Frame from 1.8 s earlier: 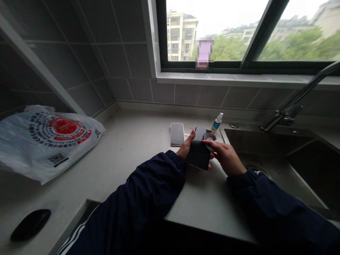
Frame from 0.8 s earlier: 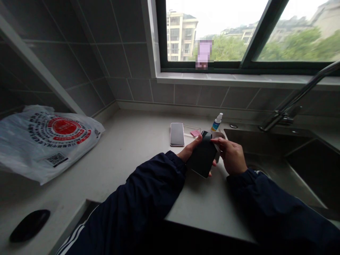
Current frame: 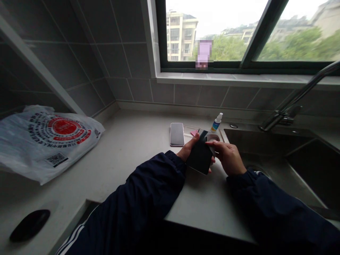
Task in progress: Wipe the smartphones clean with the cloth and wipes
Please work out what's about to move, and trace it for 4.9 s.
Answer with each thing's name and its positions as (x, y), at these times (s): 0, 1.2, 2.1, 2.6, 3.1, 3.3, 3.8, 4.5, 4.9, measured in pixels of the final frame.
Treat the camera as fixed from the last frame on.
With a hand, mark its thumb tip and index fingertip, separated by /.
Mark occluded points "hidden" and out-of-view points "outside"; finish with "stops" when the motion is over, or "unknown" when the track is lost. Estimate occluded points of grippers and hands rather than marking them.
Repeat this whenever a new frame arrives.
large dark smartphone: (201, 154) (202, 152) (198, 143) (198, 144) (202, 142) (205, 141) (203, 140) (199, 140) (196, 139)
light grey cleaning cloth: (213, 139) (218, 136) (212, 154) (211, 156) (215, 156) (218, 158) (216, 157) (211, 150) (212, 149)
left hand: (198, 132)/(218, 147) (195, 132)/(217, 146) (188, 130)/(200, 134) (190, 129)/(197, 135) (198, 136)/(193, 131) (205, 142)/(196, 131) (212, 150)/(196, 131) (200, 141)/(191, 132) (198, 141)/(190, 132)
right hand: (212, 141)/(206, 142) (219, 137)/(212, 135) (208, 141)/(206, 145) (204, 145)/(203, 148) (208, 143)/(207, 147) (210, 142)/(209, 146) (209, 142)/(207, 145) (201, 152)/(201, 139) (203, 150)/(204, 140)

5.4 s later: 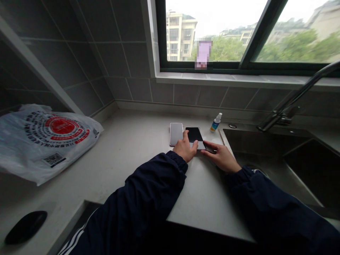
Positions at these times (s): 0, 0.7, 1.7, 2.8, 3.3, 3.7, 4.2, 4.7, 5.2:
large dark smartphone: (195, 139) (197, 129) stops
smartphone with pale pink edges: (176, 133) (176, 133) (177, 133) (192, 139) (199, 148) (199, 151) (200, 153) (203, 154) (203, 155)
light grey cleaning cloth: (210, 149) (209, 151) (209, 152) hidden (207, 138) (197, 144) (194, 143) (196, 140) (197, 142)
left hand: (197, 141)/(188, 131) (185, 138)/(183, 127) (182, 138)/(164, 120) (186, 134)/(196, 132) (188, 137)/(203, 140) (188, 138)/(204, 140) (190, 138)/(204, 138) (191, 137)/(205, 135) (193, 136)/(207, 136)
right hand: (201, 151)/(201, 141) (201, 152)/(199, 145) (207, 143)/(206, 138) unknown

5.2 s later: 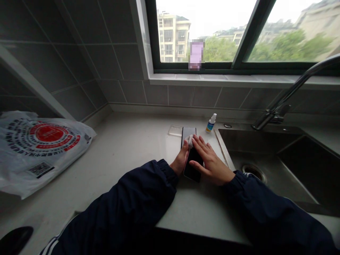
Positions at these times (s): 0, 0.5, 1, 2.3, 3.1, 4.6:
smartphone with pale pink edges: (193, 162) (192, 163) (188, 157) (179, 144) (183, 146) (193, 159)
light grey cleaning cloth: (192, 144) (192, 145) (190, 146) (187, 155) (194, 151) (188, 152)
left hand: (188, 138)/(202, 137) (183, 139)/(203, 140) (175, 134)/(194, 137) (163, 131)/(183, 133) (172, 132)/(193, 134) (177, 136)/(200, 139)

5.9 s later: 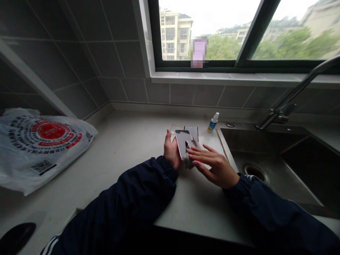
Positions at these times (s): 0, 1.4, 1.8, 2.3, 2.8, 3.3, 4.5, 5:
smartphone with pale pink edges: (184, 145) (194, 162) (193, 160) (197, 166) (195, 160) (189, 148) (184, 140) (186, 142)
light grey cleaning cloth: (191, 155) (192, 148) (193, 150) (196, 148) (201, 139) (196, 137) (186, 155) (193, 153)
left hand: (169, 130)/(191, 130) (185, 137)/(201, 136) (182, 136)/(204, 140) (200, 148)/(210, 164) (190, 139)/(208, 144) (180, 130)/(201, 133) (170, 129)/(189, 131) (171, 131)/(192, 129)
right hand: (195, 163)/(187, 157) (192, 163)/(191, 140) (192, 166)/(186, 148) (202, 152)/(197, 143) (212, 144)/(206, 134) (207, 148)/(203, 134) (196, 158)/(190, 155) (194, 159)/(191, 151)

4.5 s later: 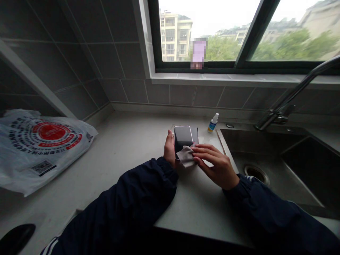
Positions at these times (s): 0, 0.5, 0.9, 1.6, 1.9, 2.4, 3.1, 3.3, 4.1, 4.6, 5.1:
smartphone with pale pink edges: (184, 141) (186, 143) (187, 142) (194, 146) (200, 155) (192, 144) (187, 142) (186, 142) (181, 138) (181, 138) (178, 138)
light grey cleaning cloth: (186, 156) (193, 154) (189, 154) (190, 158) (194, 148) (189, 160) (187, 155) (187, 155) (185, 150) (185, 149) (182, 150)
left hand: (170, 130)/(189, 132) (171, 131)/(192, 130) (173, 132)/(195, 131) (181, 135)/(201, 137) (183, 138)/(207, 142) (176, 134)/(199, 137) (171, 132)/(193, 132) (172, 132)/(192, 132) (169, 130)/(187, 129) (169, 130)/(186, 129) (165, 130)/(181, 129)
right hand: (196, 159)/(191, 155) (194, 160)/(191, 152) (194, 161)/(189, 153) (194, 165)/(189, 151) (196, 158)/(193, 143) (191, 170)/(185, 160) (194, 162)/(189, 155) (193, 162)/(189, 155) (192, 164)/(189, 144) (193, 162)/(190, 143) (190, 172)/(189, 144)

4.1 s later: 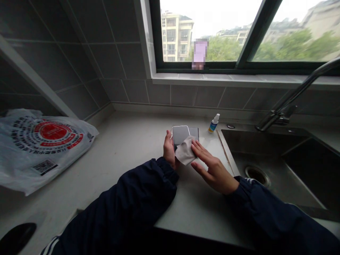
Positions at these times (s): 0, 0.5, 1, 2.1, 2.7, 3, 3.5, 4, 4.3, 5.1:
smartphone with pale pink edges: (182, 139) (182, 139) (179, 138) (184, 140) (196, 156) (196, 160) (196, 163) (195, 163) (194, 152) (187, 139)
light grey cleaning cloth: (185, 151) (185, 150) (182, 151) (186, 148) (196, 144) (197, 143) (194, 147) (198, 145) (193, 148) (194, 154)
left hand: (169, 131)/(187, 130) (169, 130)/(187, 130) (165, 131)/(181, 130) (172, 130)/(189, 130) (187, 136)/(205, 140) (190, 138)/(208, 141) (189, 138)/(207, 142) (191, 139)/(205, 142) (182, 135)/(201, 137) (176, 131)/(193, 131)
right hand: (192, 164)/(190, 145) (194, 163)/(191, 143) (190, 172)/(190, 144) (190, 166)/(191, 143) (197, 154)/(200, 137) (197, 154)/(199, 136) (194, 159)/(193, 139) (199, 154)/(199, 135) (193, 162)/(191, 142) (200, 159)/(191, 147)

